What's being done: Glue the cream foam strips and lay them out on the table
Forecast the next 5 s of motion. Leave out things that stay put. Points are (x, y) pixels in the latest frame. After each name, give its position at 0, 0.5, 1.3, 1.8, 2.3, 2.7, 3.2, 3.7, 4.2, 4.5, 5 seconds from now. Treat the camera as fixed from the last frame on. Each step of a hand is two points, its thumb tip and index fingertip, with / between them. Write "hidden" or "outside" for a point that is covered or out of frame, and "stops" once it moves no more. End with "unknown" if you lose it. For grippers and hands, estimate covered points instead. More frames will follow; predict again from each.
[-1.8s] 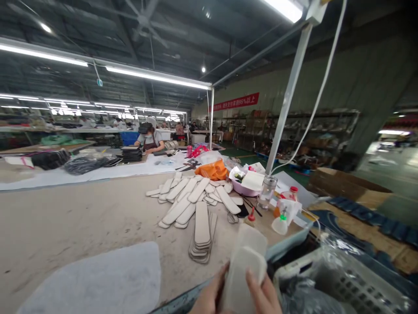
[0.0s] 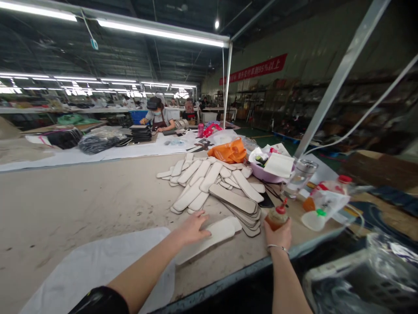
amber glue bottle with red nozzle: (276, 218) (281, 217) (260, 235) (236, 232) (219, 236) (213, 223) (225, 232) (194, 274) (195, 268) (197, 262) (167, 293)
bunch of cream foam strips: (209, 238) (221, 231) (199, 223) stops
cream foam strip: hidden hidden (218, 228) (213, 224) (187, 206) (150, 256) (191, 263) (178, 272) (184, 269) (174, 272) (167, 276)
left hand: (211, 238)/(211, 220) (206, 243)/(209, 241) (202, 239)/(200, 246) (199, 226)/(202, 230) (180, 213)/(181, 214) (156, 257)/(163, 250) (160, 283)/(166, 273) (150, 294)/(157, 288) (177, 287)/(179, 269) (148, 276)/(148, 264) (152, 308)/(166, 281)
right hand: (264, 220)/(289, 218) (270, 218)/(288, 214) (258, 239)/(259, 232) (239, 234)/(234, 230) (222, 233)/(215, 234) (215, 220)/(213, 219) (224, 235)/(229, 224) (197, 279)/(200, 261) (197, 274)/(196, 263) (200, 266)/(199, 258) outside/(193, 263)

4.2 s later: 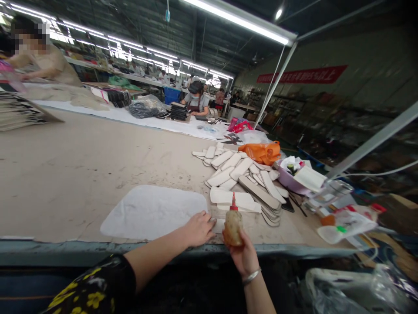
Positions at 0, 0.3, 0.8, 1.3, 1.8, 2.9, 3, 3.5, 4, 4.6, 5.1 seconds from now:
amber glue bottle with red nozzle: (233, 226) (233, 224) (217, 232) (236, 239) (227, 241) (212, 239) (211, 240) (212, 239) (237, 241) (256, 241) (221, 238)
cream foam strip: (219, 226) (210, 226) (216, 225) stops
left hand: (215, 235)/(215, 224) (195, 220)/(193, 213) (217, 233)/(220, 224) (206, 253)/(211, 241) (189, 230)/(191, 232) (188, 232)/(189, 235) (188, 232)/(189, 235) (188, 231)/(189, 236) (188, 231)/(190, 235) stops
right hand: (238, 229)/(234, 224) (238, 226)/(233, 222) (219, 242)/(236, 222) (244, 242)/(250, 232) (230, 247)/(240, 238) (213, 247)/(221, 237) (212, 246)/(220, 236) (212, 245)/(221, 235) (237, 244)/(247, 239) (256, 243)/(268, 241) (220, 241)/(231, 233)

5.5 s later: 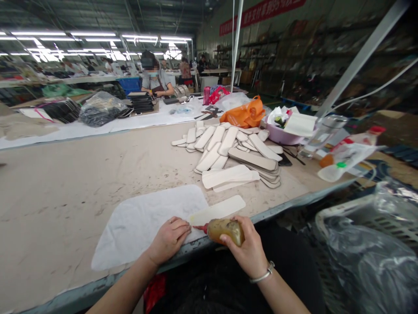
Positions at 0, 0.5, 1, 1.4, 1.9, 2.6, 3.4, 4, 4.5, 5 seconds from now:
amber glue bottle with red nozzle: (223, 231) (252, 225) (251, 222) (241, 223) (265, 210) (263, 221) (275, 215) (265, 210) (257, 206) (257, 204)
cream foam strip: (216, 211) (216, 211) (216, 211) (216, 211) (216, 211) (216, 211) (218, 213) (137, 132) (158, 148) (164, 146)
left hand: (188, 231)/(193, 230) (188, 231)/(193, 230) (189, 229)/(193, 229) (189, 229)/(193, 229) (189, 230)/(193, 229) (189, 230)/(193, 229) (186, 229)/(191, 229) (110, 116)/(110, 118) (155, 157)/(154, 159) (167, 156)/(165, 156)
right hand: (224, 234)/(232, 219) (253, 226)/(262, 216) (251, 227)/(262, 217) (242, 227)/(249, 216) (266, 212)/(277, 205) (265, 221)/(276, 213) (281, 215)/(284, 211) unknown

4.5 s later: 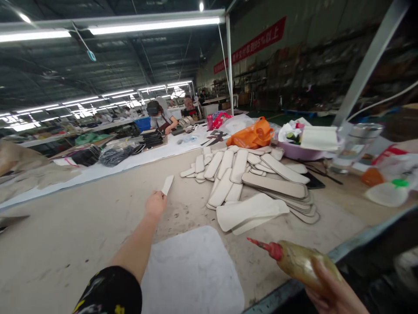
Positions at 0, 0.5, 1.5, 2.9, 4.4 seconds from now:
amber glue bottle with red nozzle: (302, 263) (301, 259) (314, 267) (272, 292) (261, 304)
cream foam strip: hidden hidden (245, 210) (248, 268) (248, 268)
left hand: (164, 195)/(163, 197) (176, 191)/(174, 191) (220, 221)/(221, 220) (209, 298)/(216, 294) (210, 299)/(218, 294)
right hand: (315, 261)/(308, 253) (313, 253)/(305, 246) (335, 268)/(326, 261) (275, 299)/(284, 280) (262, 309)/(270, 284)

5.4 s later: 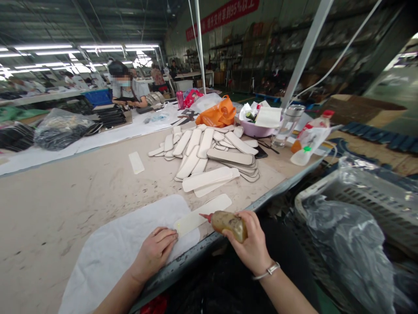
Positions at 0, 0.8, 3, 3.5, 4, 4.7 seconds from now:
amber glue bottle with red nozzle: (227, 225) (248, 207) hidden hidden (249, 206) (249, 206)
cream foam strip: (202, 215) (202, 215) (110, 172) (121, 169) (124, 166) (122, 169)
left hand: (173, 241)/(179, 237) (173, 241)/(179, 238) (110, 182)/(110, 186) (128, 179)/(128, 182) (129, 176)/(129, 177) (191, 190)/(193, 187)
right hand: (228, 229)/(235, 216) (249, 209)/(259, 200) unknown

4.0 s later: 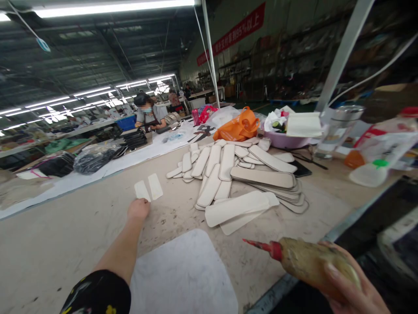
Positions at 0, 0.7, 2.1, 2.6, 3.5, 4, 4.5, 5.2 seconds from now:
amber glue bottle with red nozzle: (312, 264) (319, 271) (254, 313) (256, 306) (266, 303) outside (305, 295) (293, 283)
cream foam strip: hidden (235, 207) (232, 271) stops
left hand: (146, 203)/(146, 204) (216, 225)/(217, 219) outside/(206, 312) outside outside outside outside outside
right hand: (323, 264)/(321, 246) (338, 273)/(330, 252) outside/(266, 292) outside/(267, 289) (271, 310)/(279, 280) outside/(257, 297) (306, 300)/(315, 279) (296, 292)/(303, 272)

